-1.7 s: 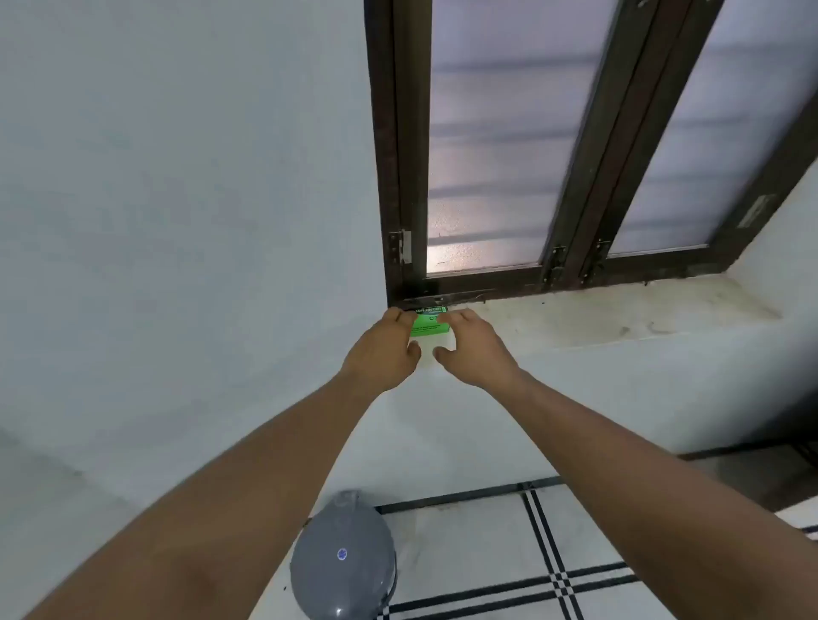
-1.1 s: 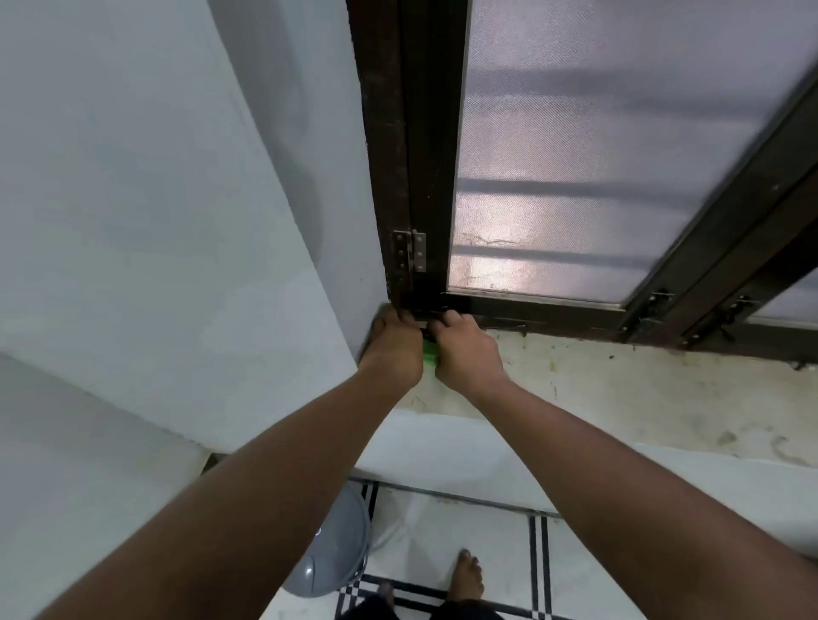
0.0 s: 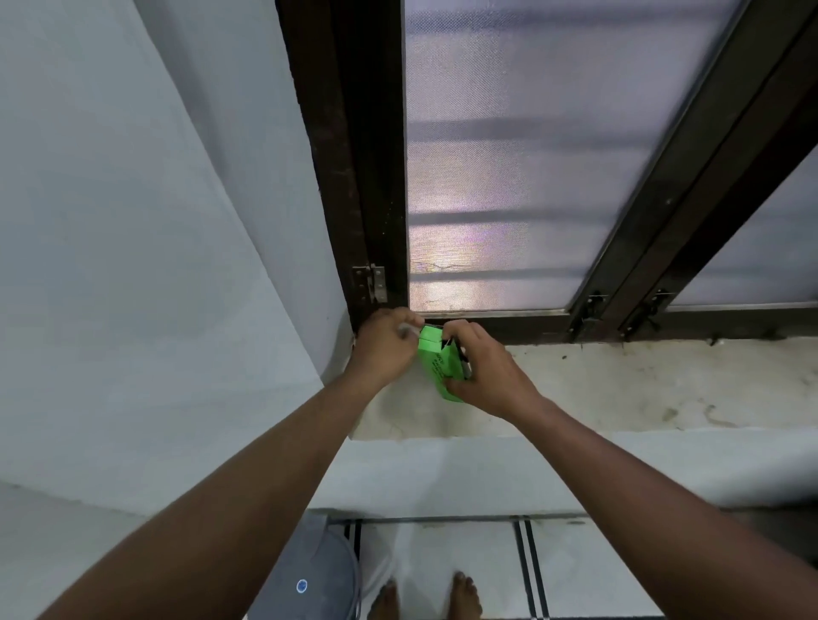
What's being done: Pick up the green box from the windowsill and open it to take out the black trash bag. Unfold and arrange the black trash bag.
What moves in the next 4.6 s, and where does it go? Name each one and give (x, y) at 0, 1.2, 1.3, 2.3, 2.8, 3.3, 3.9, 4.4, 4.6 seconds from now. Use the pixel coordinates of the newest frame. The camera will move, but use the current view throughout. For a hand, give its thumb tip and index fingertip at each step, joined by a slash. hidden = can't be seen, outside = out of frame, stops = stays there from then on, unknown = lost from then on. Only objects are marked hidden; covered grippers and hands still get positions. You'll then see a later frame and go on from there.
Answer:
green cardboard box: (442, 362) (432, 375) (433, 378) (417, 314) (422, 358) (366, 372) stops
roll of black trash bags: hidden hidden hidden (486, 361) (484, 347) (472, 347) (457, 354) (431, 353) (427, 357)
left hand: (409, 330)/(420, 325) (433, 338)/(423, 322) (440, 348)/(427, 322) (451, 343)/(464, 325) (431, 383)/(423, 343) (450, 325)/(449, 336) (475, 394)/(464, 362) (458, 359)/(453, 348) (450, 360)/(449, 357)
right hand: (448, 385)/(443, 341) (442, 340)/(445, 348) (446, 332)/(448, 350) (484, 351)/(469, 347) (502, 346)/(510, 341) (487, 376)/(483, 350) (464, 349)/(469, 346) (474, 352)/(475, 347) (487, 369)/(464, 354)

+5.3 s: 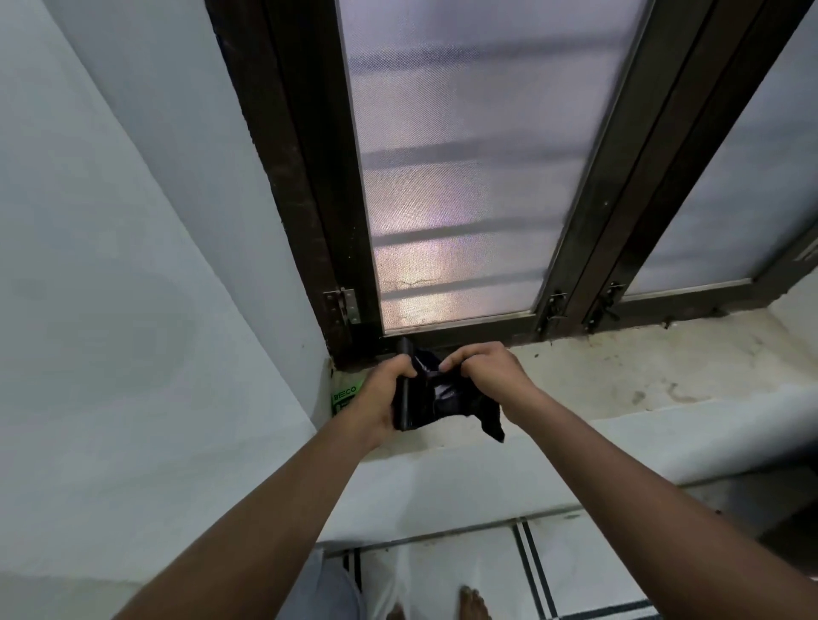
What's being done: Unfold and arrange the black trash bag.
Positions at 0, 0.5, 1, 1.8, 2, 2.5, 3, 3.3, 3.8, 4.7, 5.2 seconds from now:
roll of black trash bags: (405, 386) (398, 389) (391, 392) (417, 386) (417, 385) (415, 391) (422, 399) (424, 405) (423, 394) (410, 390) (427, 391)
black trash bag: (460, 396) (386, 413) (380, 418) (526, 415) (533, 414) (557, 433) (583, 466) (610, 483) (662, 511) (584, 412) (524, 377)
left hand: (417, 376)/(427, 373) (415, 380)/(418, 377) (404, 372)/(416, 372) (433, 380)/(432, 368) (425, 377)/(433, 369) (426, 375)/(433, 370) (447, 388)/(443, 381) (447, 397)/(447, 385) (443, 377)/(441, 364) (416, 368)/(413, 371) (436, 386)/(437, 376)
right hand: (470, 373)/(442, 370) (451, 384)/(421, 378) (437, 379)/(423, 375) (474, 371)/(449, 370) (448, 375)/(470, 373) (459, 370)/(455, 375) (465, 383)/(455, 380) (457, 387)/(470, 362) (463, 390)/(464, 385) (511, 395)/(493, 372) (488, 375)/(486, 340)

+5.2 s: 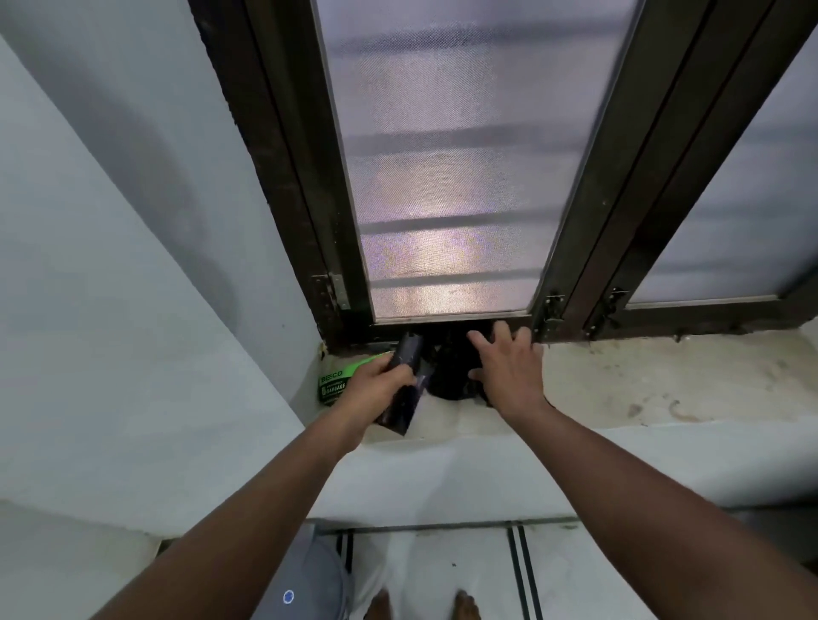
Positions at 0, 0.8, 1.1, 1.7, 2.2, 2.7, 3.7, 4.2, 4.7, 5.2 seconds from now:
green cardboard box: (345, 380) (345, 380) (345, 380) (333, 383) (409, 347) (413, 345) (386, 345) (395, 342) (388, 341) (384, 340)
roll of black trash bags: (404, 381) (446, 360) (459, 369) (455, 381) (448, 383) (472, 364) (415, 323) hidden hidden hidden
left hand: (412, 377)/(416, 368) (452, 378)/(454, 352) (459, 389)/(457, 359) (413, 360)/(416, 355) (406, 310)/(399, 312) (430, 360)/(419, 330) (419, 354)/(394, 307) (413, 361)/(399, 335) (403, 361)/(398, 332) (404, 359)/(388, 325)
right hand: (474, 372)/(477, 337) (493, 350)/(490, 343) (468, 361)/(462, 367) (459, 376)/(463, 380) (452, 371)/(451, 377) (473, 347)/(474, 346) (406, 324)/(414, 293) (417, 329)/(416, 320) (397, 335)/(398, 330) (394, 338)/(390, 324)

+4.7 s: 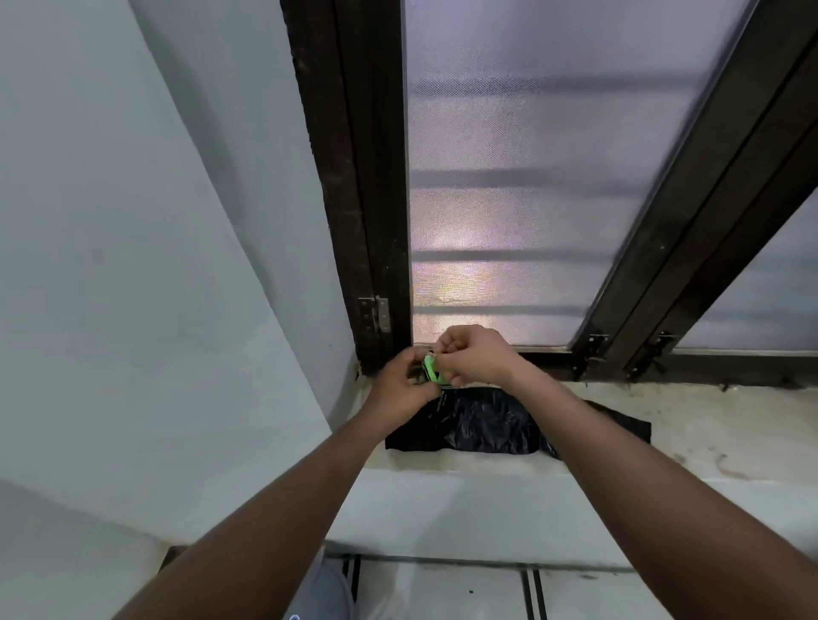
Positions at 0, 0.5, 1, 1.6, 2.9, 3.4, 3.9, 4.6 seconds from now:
green cardboard box: (431, 369) (427, 368) (429, 380) (419, 396) (413, 408) (385, 422) stops
black trash bag: (505, 423) (505, 423) (505, 423) (505, 423) (523, 432) (518, 471) outside hidden
left hand: (442, 390)/(438, 360) (443, 388)/(429, 352) (404, 346)/(391, 357) (389, 400)/(397, 373) (384, 414)/(390, 396) (472, 420)/(458, 401) (451, 456)/(438, 440) outside
right hand: (438, 363)/(438, 359) (433, 366)/(430, 351) (431, 401)/(441, 372) (426, 396)/(433, 381) (494, 383)/(473, 378) (484, 381)/(461, 385) (476, 419)/(465, 428) outside

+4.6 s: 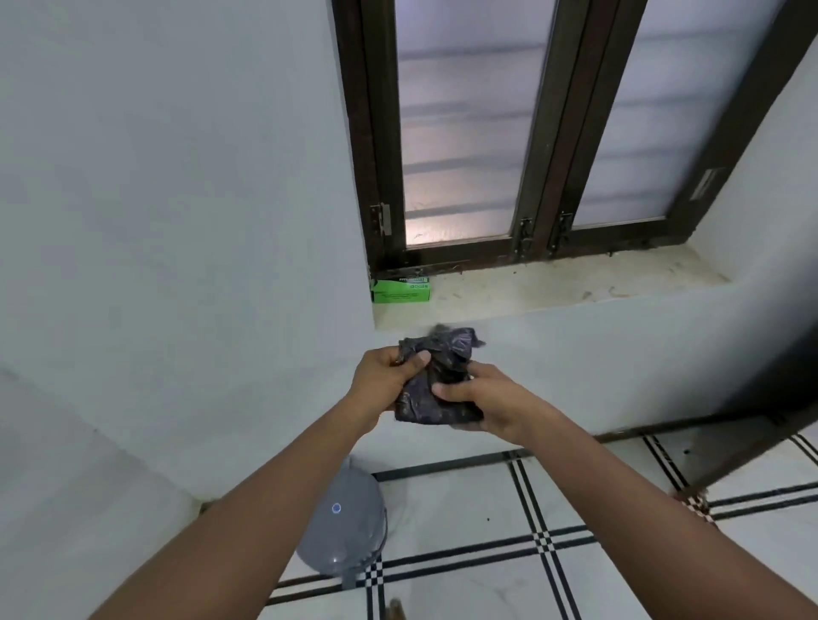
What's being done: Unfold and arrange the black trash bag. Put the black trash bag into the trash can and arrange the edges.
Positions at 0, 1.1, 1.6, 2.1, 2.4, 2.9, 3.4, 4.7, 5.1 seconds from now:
black trash bag: (436, 377) (333, 506) (210, 563) outside (254, 580) (234, 541) (241, 561) (247, 557) (221, 496)
left hand: (429, 352)/(426, 363) (282, 571)/(289, 559) (171, 556)/(174, 575) (124, 552)/(127, 526) (142, 563)/(173, 547) (150, 567)/(148, 482) (185, 534)/(155, 491) outside/(133, 560) (122, 579)/(112, 520)
right hand: (431, 383)/(427, 373) (340, 485)/(333, 510) (237, 566)/(228, 566) (251, 579)/(232, 570) (316, 564)/(320, 534) (313, 553)/(276, 565) (301, 563)/(289, 545) (341, 581)/(346, 551) (275, 545)/(278, 488)

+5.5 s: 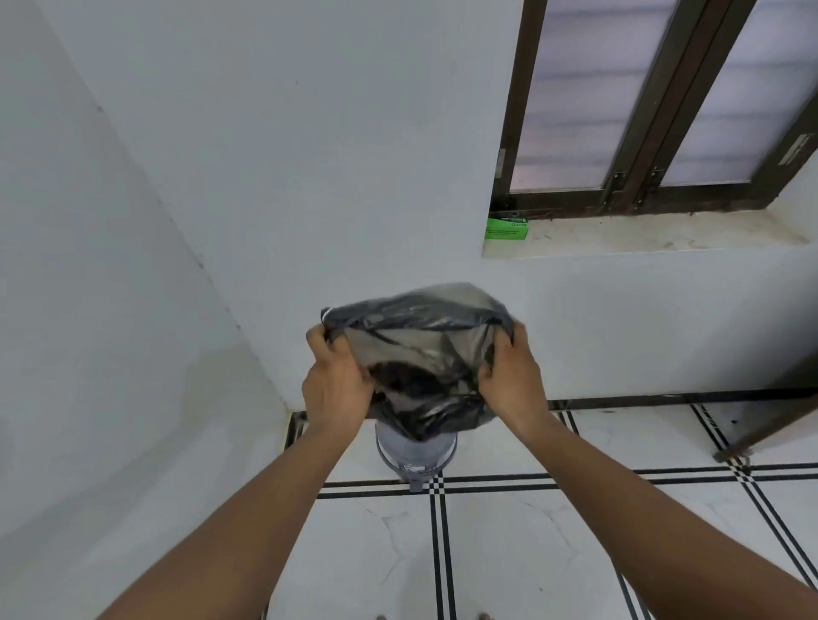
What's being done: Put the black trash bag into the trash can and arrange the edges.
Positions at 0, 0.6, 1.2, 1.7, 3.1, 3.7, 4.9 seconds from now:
black trash bag: (422, 359) (426, 360) (425, 354) (433, 443) (368, 355) (388, 388) (409, 412)
left hand: (358, 373)/(343, 347) (359, 375)/(349, 327) (359, 407)/(354, 369) (355, 420)/(342, 387) (320, 370)/(311, 333) (352, 399)/(351, 374) (383, 414)/(390, 397)
right hand: (486, 362)/(489, 333) (488, 368)/(486, 323) (490, 407)/(483, 374) (483, 414)/(474, 380) (427, 346)/(422, 330) (419, 385)/(425, 374) (417, 413)/(425, 408)

